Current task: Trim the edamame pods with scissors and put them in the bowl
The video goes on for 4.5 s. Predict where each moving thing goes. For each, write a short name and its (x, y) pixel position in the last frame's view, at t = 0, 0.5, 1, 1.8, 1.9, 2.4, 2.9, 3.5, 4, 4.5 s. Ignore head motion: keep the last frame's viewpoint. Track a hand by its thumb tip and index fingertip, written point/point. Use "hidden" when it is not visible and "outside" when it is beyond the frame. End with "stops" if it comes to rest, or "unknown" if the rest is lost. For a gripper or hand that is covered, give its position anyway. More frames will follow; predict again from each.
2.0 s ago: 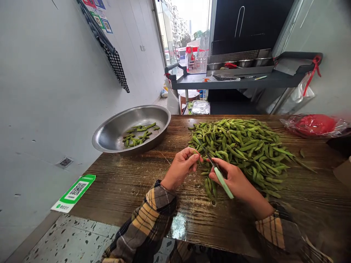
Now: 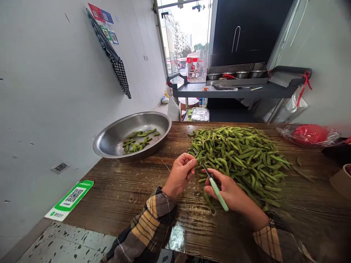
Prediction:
scissors with mint green handles: (211, 180) (208, 179) (228, 164) (225, 164) (224, 165) (219, 170) (215, 176) (216, 177) (214, 178) (215, 174)
handful of green edamame pods: (196, 161) (190, 157) (192, 170) (197, 166) (201, 161) (194, 159) (192, 160) (199, 163) (193, 163) (191, 157)
left hand: (198, 160)/(193, 161) (195, 158)/(191, 160) (198, 162)/(196, 163) (203, 169)/(201, 168) (203, 166)/(201, 165) (198, 161)/(199, 161) (193, 155)/(197, 160) (204, 166)/(202, 167) (199, 165)/(196, 170) (191, 157)/(188, 157)
right hand: (204, 188)/(203, 172) (202, 183)/(201, 175) (222, 165)/(217, 161) (219, 167)/(214, 162) (217, 168)/(213, 163) (213, 174)/(209, 166) (208, 183)/(206, 169) (209, 183)/(205, 169) (207, 183)/(204, 176) (208, 181)/(205, 172)

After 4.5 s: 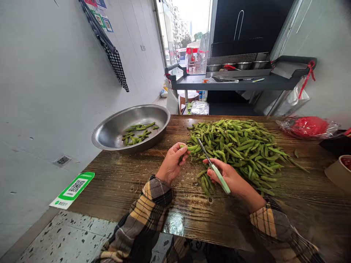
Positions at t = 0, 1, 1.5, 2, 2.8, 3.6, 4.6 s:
scissors with mint green handles: (212, 165) (209, 169) (219, 158) (217, 160) (212, 168) stops
handful of green edamame pods: (189, 149) (191, 153) (190, 165) (197, 167) (190, 151) (191, 154) (187, 151)
left hand: (189, 148)/(186, 149) (192, 147)/(189, 151) (199, 158)/(198, 159) (198, 171)/(199, 170) (195, 152)/(193, 152) (199, 157)/(196, 158) (189, 147)/(184, 150)
right hand: (205, 171)/(202, 163) (203, 173)/(201, 170) (214, 160)/(209, 156) (211, 163)/(207, 159) (205, 176)/(202, 163) (203, 176)/(202, 163) (204, 175)/(201, 166)

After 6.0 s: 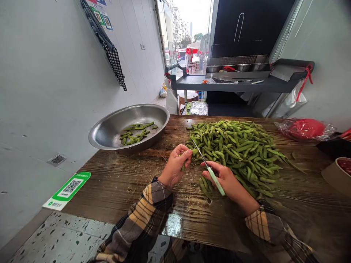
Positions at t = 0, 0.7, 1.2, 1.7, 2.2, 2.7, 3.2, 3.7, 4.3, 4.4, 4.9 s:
scissors with mint green handles: (209, 169) (220, 159) (219, 159) (215, 163) (211, 170) (211, 169) (211, 169) (210, 169) (210, 172) (210, 172) (212, 167)
handful of green edamame pods: (189, 156) (205, 177) (196, 165) (190, 158) (190, 156) (189, 157) (191, 161) (192, 160) (193, 163) (193, 163) (186, 153)
left hand: (194, 151)/(188, 154) (210, 181)/(215, 181) (201, 165)/(200, 168) (197, 154)/(199, 154) (196, 152)/(198, 153) (195, 151)/(195, 155) (199, 157)/(195, 157) (198, 155)/(200, 156) (199, 160)/(197, 170) (199, 160)/(196, 171) (191, 150)/(190, 150)
right hand: (202, 173)/(200, 168) (212, 162)/(209, 157) (211, 162)/(209, 157) (209, 166)/(206, 159) (204, 174)/(204, 161) (205, 174)/(204, 161) (205, 174)/(204, 161) (205, 174)/(204, 161) (205, 181)/(203, 163) (204, 180)/(203, 163) (206, 171)/(203, 164)

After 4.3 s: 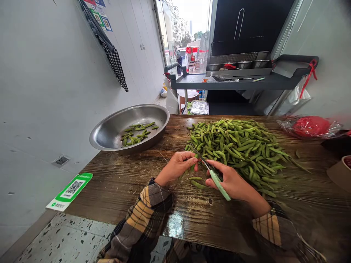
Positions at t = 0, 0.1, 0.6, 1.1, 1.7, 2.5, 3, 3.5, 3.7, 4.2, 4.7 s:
scissors with mint green handles: (211, 172) (211, 172) (212, 167) (211, 168) (211, 167) (217, 164) (219, 160) (216, 160) (212, 165) (212, 169) (208, 173)
handful of green edamame pods: (193, 162) (193, 162) (186, 152) (188, 153) (187, 155) (135, 134) stops
small bunch of green edamame pods: (195, 178) (195, 178) (195, 178) (195, 178) (195, 178) (195, 178) (198, 177) (191, 151) (191, 153) (193, 153) (192, 158)
left hand: (199, 160)/(197, 170) (199, 160)/(196, 171) (191, 149)/(190, 150) (192, 150)/(188, 149) (194, 150)/(190, 152) (140, 114)/(136, 108) (198, 179)/(198, 180) (196, 151)/(194, 149) (192, 151)/(194, 152) (194, 155)/(197, 153) (198, 158)/(198, 160)
right hand: (205, 181)/(204, 162) (205, 180)/(204, 163) (206, 171)/(204, 164) (204, 175)/(202, 164) (204, 171)/(201, 167) (211, 165)/(207, 161) (212, 163)/(208, 158) (209, 163)/(205, 158) (205, 168)/(203, 161) (206, 174)/(205, 161) (205, 180)/(203, 162)

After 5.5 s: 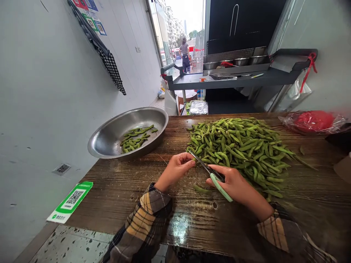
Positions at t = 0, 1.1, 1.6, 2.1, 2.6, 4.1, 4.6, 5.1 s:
scissors with mint green handles: (212, 175) (213, 173) (221, 162) (222, 162) (223, 162) (214, 172) (213, 173) (212, 174)
green edamame pod: (202, 190) (202, 190) (202, 190) (206, 191) (193, 161) (195, 154) (195, 156) (195, 158)
left hand: (198, 161)/(196, 164) (197, 158)/(194, 158) (192, 155)/(191, 159) (202, 193)/(203, 190) (195, 162)/(195, 160) (197, 155)/(197, 157) (200, 159)/(198, 160) (197, 159)/(196, 162)
right hand: (207, 180)/(204, 168) (207, 177)/(206, 163) (214, 167)/(212, 159) (214, 166)/(212, 157) (215, 166)/(213, 158) (209, 179)/(206, 164) (207, 181)/(205, 166) (206, 180)/(203, 173)

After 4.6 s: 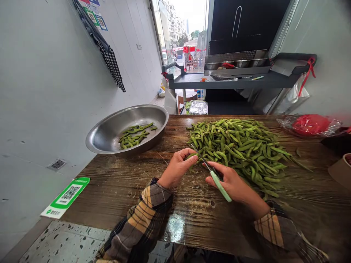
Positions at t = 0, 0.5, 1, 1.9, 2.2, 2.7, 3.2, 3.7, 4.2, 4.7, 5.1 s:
small bunch of green edamame pods: (189, 157) (188, 158) (184, 149) (188, 152) (185, 150) (180, 150) (184, 156) (187, 161) (185, 153) (188, 155) (188, 156)
left hand: (199, 157)/(198, 159) (197, 157)/(195, 161) (189, 148)/(184, 150) (195, 151)/(190, 154) (191, 148)/(187, 151) (188, 153)/(185, 153) (187, 161)/(191, 158) (185, 164)/(192, 161) (195, 156)/(193, 154) (199, 156)/(195, 157) (199, 159)/(195, 161)
right hand: (205, 179)/(203, 165) (205, 178)/(202, 172) (207, 173)/(204, 166) (207, 171)/(204, 168) (205, 175)/(202, 171) (208, 170)/(205, 165) (207, 171)/(204, 165) (207, 171)/(204, 165) (207, 171)/(205, 163) (205, 177)/(202, 164) (205, 176)/(203, 166)

